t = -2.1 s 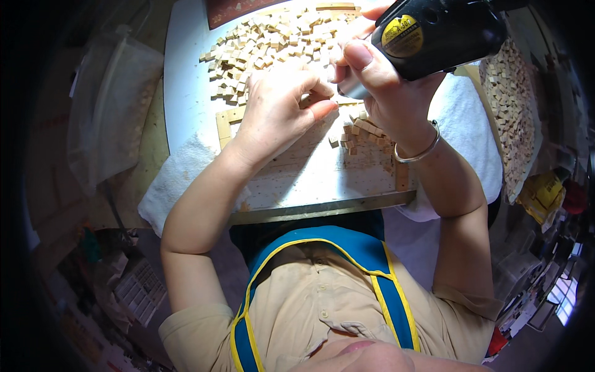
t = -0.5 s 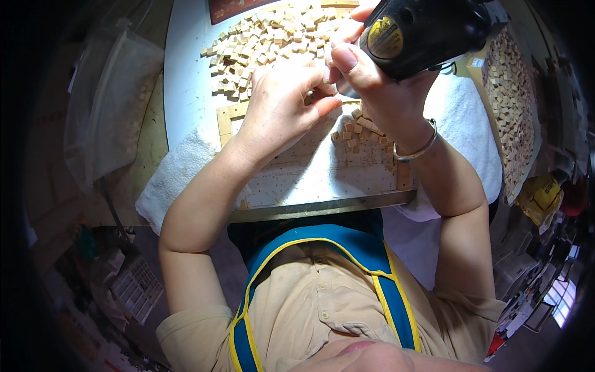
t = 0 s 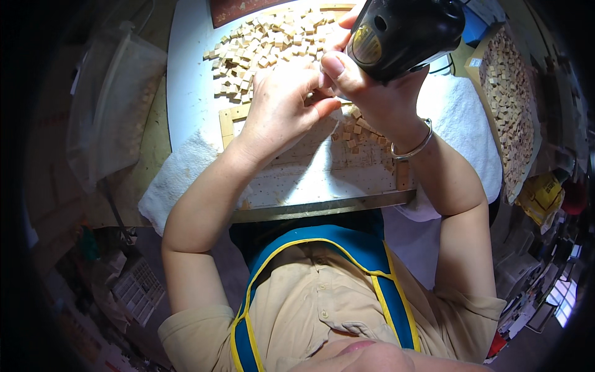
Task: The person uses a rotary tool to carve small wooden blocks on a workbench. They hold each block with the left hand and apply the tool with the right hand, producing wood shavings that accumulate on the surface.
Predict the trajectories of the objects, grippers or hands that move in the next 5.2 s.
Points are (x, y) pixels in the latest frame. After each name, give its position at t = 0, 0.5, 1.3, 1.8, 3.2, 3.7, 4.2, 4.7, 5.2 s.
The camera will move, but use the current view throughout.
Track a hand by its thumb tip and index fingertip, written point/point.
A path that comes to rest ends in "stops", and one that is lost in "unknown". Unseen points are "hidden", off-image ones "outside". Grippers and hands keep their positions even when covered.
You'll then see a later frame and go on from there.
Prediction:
black and silver rotary tool: (395, 45) (441, 38) (452, 27) (445, 28) (432, 35) (413, 39) (410, 38) (408, 37) (398, 40)
small wooden block: hidden hidden (275, 76) (320, 87) (335, 94) stops
left hand: (336, 108)/(321, 98) (335, 110)/(325, 103) (270, 81)/(269, 68) (304, 92)/(314, 86) (334, 108)/(328, 94) (332, 107)/(324, 97) (336, 107)/(324, 98) (336, 104)/(326, 96) (333, 105)/(320, 97)
right hand: (325, 65)/(343, 25) (378, 42)/(393, 8) (412, 21)/outside (394, 24)/outside (365, 39)/(387, 10) (335, 57)/(373, 12) (330, 64)/(372, 13) (329, 66)/(362, 19) (318, 71)/(346, 23)

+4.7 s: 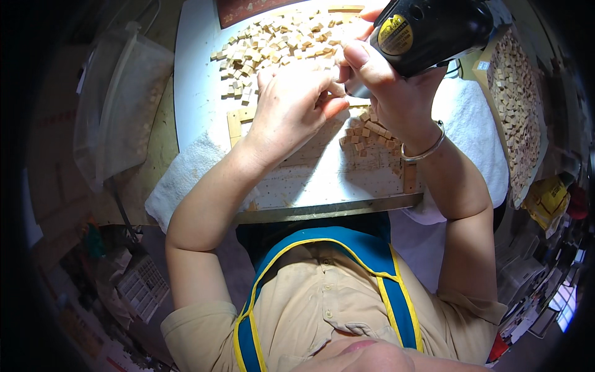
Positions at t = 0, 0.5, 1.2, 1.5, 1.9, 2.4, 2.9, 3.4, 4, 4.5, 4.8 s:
black and silver rotary tool: (416, 41) (407, 44) (473, 36) (459, 30) (453, 32) (429, 40) (419, 46) (416, 47) (398, 45) (477, 32) (466, 32)
small wooden block: hidden hidden hidden (337, 73) (344, 88) (340, 101) (344, 100) (343, 100) (344, 101) hidden hidden
left hand: (344, 107)/(334, 99) (342, 108)/(328, 100) (351, 121)/(344, 106) (326, 88)/(326, 78) (337, 98)/(335, 86) (338, 114)/(331, 100) (342, 112)/(330, 103) (342, 112)/(330, 104) (341, 110)/(327, 101) (335, 106)/(342, 86) (296, 92)/(300, 81)
right hand: (337, 69)/(370, 22) (326, 74)/(354, 26) (426, 35)/(434, 3) (416, 15)/outside (401, 15)/outside (359, 50)/(377, 16) (347, 78)/(371, 25) (346, 56)/(365, 19) (331, 71)/(350, 30) (448, 23)/outside (423, 24)/outside

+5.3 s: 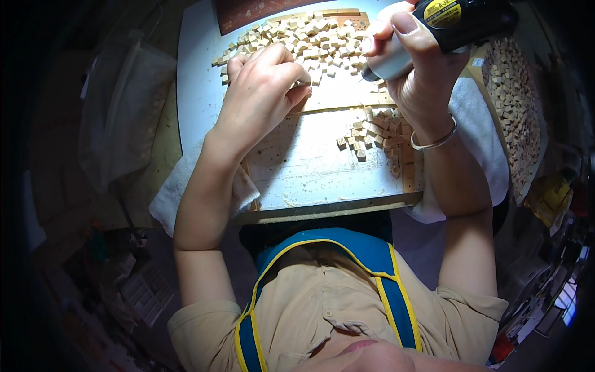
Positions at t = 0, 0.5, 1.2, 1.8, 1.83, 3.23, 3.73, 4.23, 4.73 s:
black and silver rotary tool: (444, 26) (438, 31) (419, 42) (418, 43) (418, 43) (410, 42) (405, 42) (401, 44) (392, 44)
small wooden block: (310, 85) (338, 102) (340, 97) (342, 101) (342, 101) (346, 100) stops
left hand: (304, 93)/(304, 83) (334, 110)/(331, 98) (335, 107)/(330, 98) (339, 114)/(331, 103) stops
right hand: (391, 29)/(408, 2) (381, 34)/(398, 4) (348, 70)/(384, 22) (341, 67)/(376, 21) (341, 68)/(377, 22) (345, 54)/(361, 19) (343, 54)/(356, 21) (339, 57)/(353, 23) (331, 64)/(345, 26)

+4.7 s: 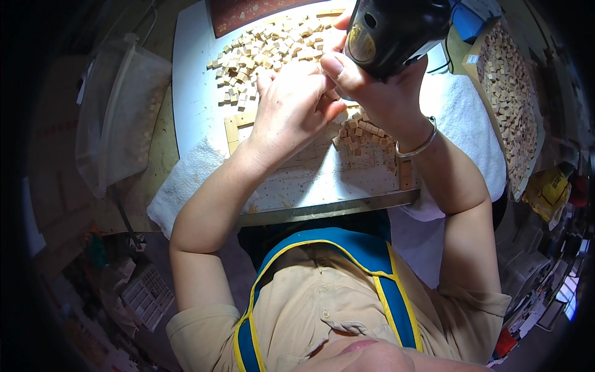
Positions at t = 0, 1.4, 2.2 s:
black and silver rotary tool: (387, 43) (455, 25) (427, 25)
left hand: (337, 111)/(324, 99) (339, 130)/(332, 111) (311, 86)/(315, 79)
right hand: (326, 64)/(340, 26) (419, 18)/outside (377, 19)/(388, 2)

